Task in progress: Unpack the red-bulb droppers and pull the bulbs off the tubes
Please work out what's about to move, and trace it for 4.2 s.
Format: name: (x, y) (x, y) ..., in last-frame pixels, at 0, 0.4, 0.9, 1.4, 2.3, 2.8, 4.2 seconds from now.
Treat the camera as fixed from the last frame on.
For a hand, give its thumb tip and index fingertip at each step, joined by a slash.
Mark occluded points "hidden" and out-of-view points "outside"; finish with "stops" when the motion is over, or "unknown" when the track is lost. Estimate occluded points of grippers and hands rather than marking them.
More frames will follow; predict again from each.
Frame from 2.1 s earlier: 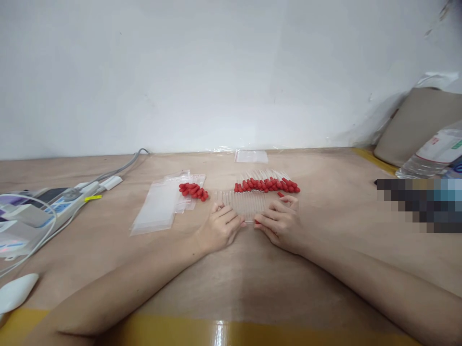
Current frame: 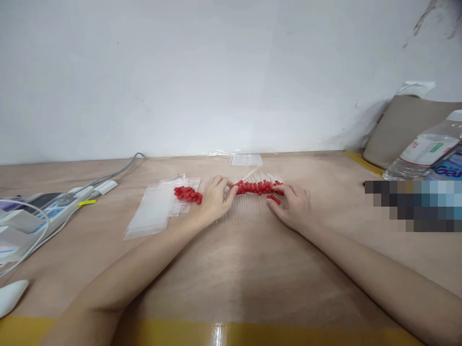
red rubber bulb: (235, 185) (232, 212) (236, 224) hidden hidden hidden hidden
clear dropper tube: (248, 175) (248, 215) (245, 224) (249, 222) hidden hidden hidden
red rubber bulb: hidden (230, 191) (230, 191) (230, 191) (230, 191) (230, 191) (227, 206)
left hand: (235, 187)/(233, 189) (226, 215)/(226, 211) (238, 223)/(234, 225) (224, 219)/(222, 226) (205, 191)/(199, 192) (211, 191)/(206, 189) (221, 209)/(227, 205)
right hand: (271, 199)/(274, 191) (256, 217)/(252, 211) (251, 223)/(254, 227) (266, 222)/(259, 223) (256, 214)/(263, 210) (255, 214)/(258, 204) (257, 216)/(255, 197)

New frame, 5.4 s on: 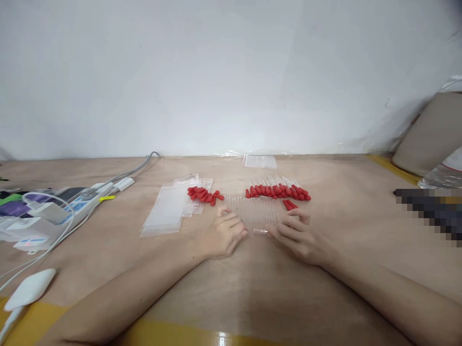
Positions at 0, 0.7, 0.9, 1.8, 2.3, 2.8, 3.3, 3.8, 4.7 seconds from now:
clear dropper tube: (262, 232) (278, 203) hidden hidden hidden hidden hidden hidden hidden
red rubber bulb: (248, 193) (248, 193) (248, 193) (237, 192) (230, 191) (243, 217) hidden hidden (195, 181)
clear dropper tube: hidden hidden hidden hidden (241, 183) (258, 218) (258, 228) (283, 213) hidden
left hand: (241, 228)/(238, 233) (210, 190)/(208, 193) (211, 191)/(208, 195) unknown
right hand: (281, 232)/(270, 231) (288, 208)/(284, 207) (284, 210)/(280, 209) (278, 223)/(279, 211) (281, 219)/(278, 208) (264, 220)/(261, 212) (264, 229)/(264, 234) (286, 216)/(280, 213) (281, 219)/(280, 210)

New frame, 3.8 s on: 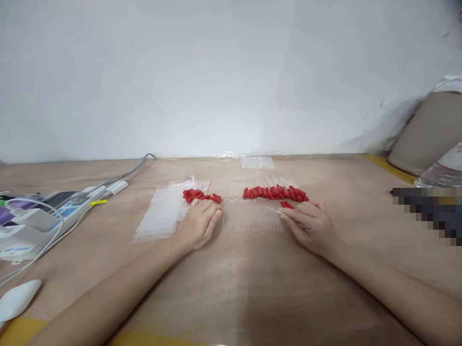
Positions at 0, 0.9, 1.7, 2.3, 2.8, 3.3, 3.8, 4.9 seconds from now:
red rubber bulb: (245, 193) (245, 193) (245, 193) (240, 192) (235, 191) (242, 224) hidden (191, 180)
clear dropper tube: hidden hidden hidden hidden (246, 179) (257, 224) (254, 233) (284, 209)
left hand: (220, 212)/(223, 216) (188, 186)/(188, 181) (227, 196)/(223, 197) (249, 189)/(243, 196) (233, 194)/(230, 198) (238, 226)/(236, 223) (249, 234)/(246, 234) (192, 181)/(193, 176)
right hand: (284, 217)/(278, 214) (279, 220)/(278, 211) (279, 223)/(277, 213) (277, 222)/(277, 215) (281, 215)/(280, 198) (261, 229)/(256, 221) (262, 235)/(261, 236) (294, 210)/(287, 210)

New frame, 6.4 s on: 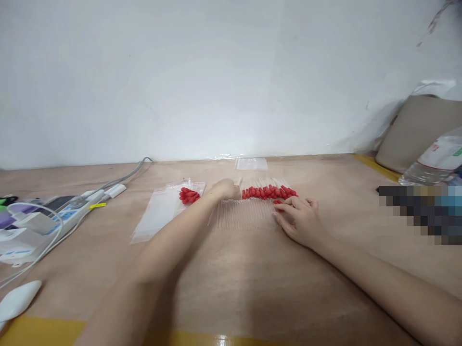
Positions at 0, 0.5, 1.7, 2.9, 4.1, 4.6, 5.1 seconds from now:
red rubber bulb: hidden (232, 223) hidden (205, 185) hidden hidden hidden
clear dropper tube: hidden (248, 222) (271, 203) hidden hidden hidden hidden
red rubber bulb: hidden (243, 195) (243, 195) (243, 195) (235, 220) (239, 228) (244, 237)
clear dropper tube: hidden hidden hidden hidden (253, 223) (252, 224) (253, 238)
right hand: (277, 212)/(276, 208) (259, 227)/(255, 215) (282, 212)/(273, 203) (264, 224)/(266, 215) (266, 223)/(265, 202) (256, 230)/(252, 227) (260, 239)/(258, 237)

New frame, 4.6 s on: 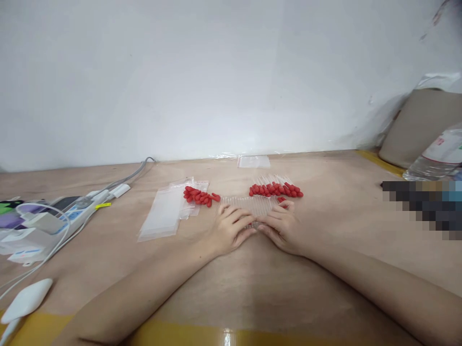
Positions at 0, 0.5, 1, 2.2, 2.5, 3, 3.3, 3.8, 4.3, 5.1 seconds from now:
red rubber bulb: (245, 224) (250, 233) (218, 198) hidden hidden hidden hidden hidden hidden hidden
clear dropper tube: (256, 221) (258, 234) (280, 200) hidden hidden hidden hidden hidden hidden hidden
red rubber bulb: hidden (251, 191) (251, 191) (251, 191) (251, 191) (245, 185) (236, 215) (240, 223) (244, 234) (190, 176)
clear dropper tube: hidden hidden hidden hidden hidden (245, 177) (249, 199) (255, 225) (255, 235) (275, 208)
left hand: (251, 228)/(253, 220) (251, 233)/(249, 234) (214, 196)/(221, 194) (215, 188)/(213, 192) (244, 192)/(239, 192) (244, 188)/(240, 192) (232, 219)/(232, 218) (243, 227)/(244, 220) (246, 235)/(243, 237) (193, 177)/(192, 171)
right hand: (260, 226)/(257, 224) (266, 235)/(263, 233) (289, 205)/(282, 199) (273, 220)/(274, 208) (276, 214)/(275, 207) (279, 210)/(277, 202) (272, 217)/(270, 197) (260, 223)/(256, 224) (266, 236)/(258, 236) (277, 210)/(274, 206)

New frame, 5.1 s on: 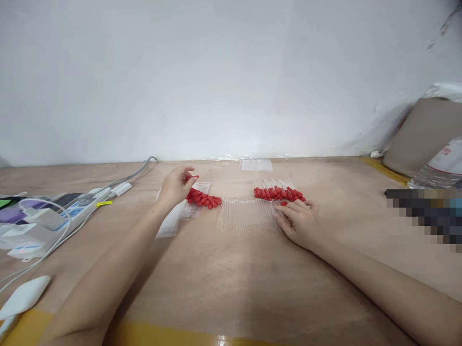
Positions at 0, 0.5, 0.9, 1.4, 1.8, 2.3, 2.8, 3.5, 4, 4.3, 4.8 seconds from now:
red rubber bulb: (192, 177) (195, 189) hidden hidden hidden hidden hidden hidden hidden hidden hidden
red-bulb dropper: (257, 191) (257, 191) (257, 191) (257, 191) (256, 189) (255, 224) (253, 234) (259, 239) (260, 238) (263, 235) (259, 229)
left hand: (195, 178)/(195, 172) (202, 186)/(195, 187) (197, 178)/(194, 180) (249, 186)/(255, 185) (254, 185)/(255, 187) (245, 226)/(247, 223) (246, 236)/(254, 234) (253, 237)/(254, 239) (256, 238)/(255, 244) (256, 235)/(256, 236) (253, 228)/(256, 226)
right hand: (279, 214)/(276, 210) (272, 225)/(272, 213) (273, 224)/(273, 213) (277, 218)/(277, 214) (278, 217)/(276, 214) (262, 230)/(261, 212) (259, 236)/(260, 237) (272, 238)/(261, 241) (277, 237)/(263, 243) (271, 237)/(267, 234) (262, 233)/(259, 232)

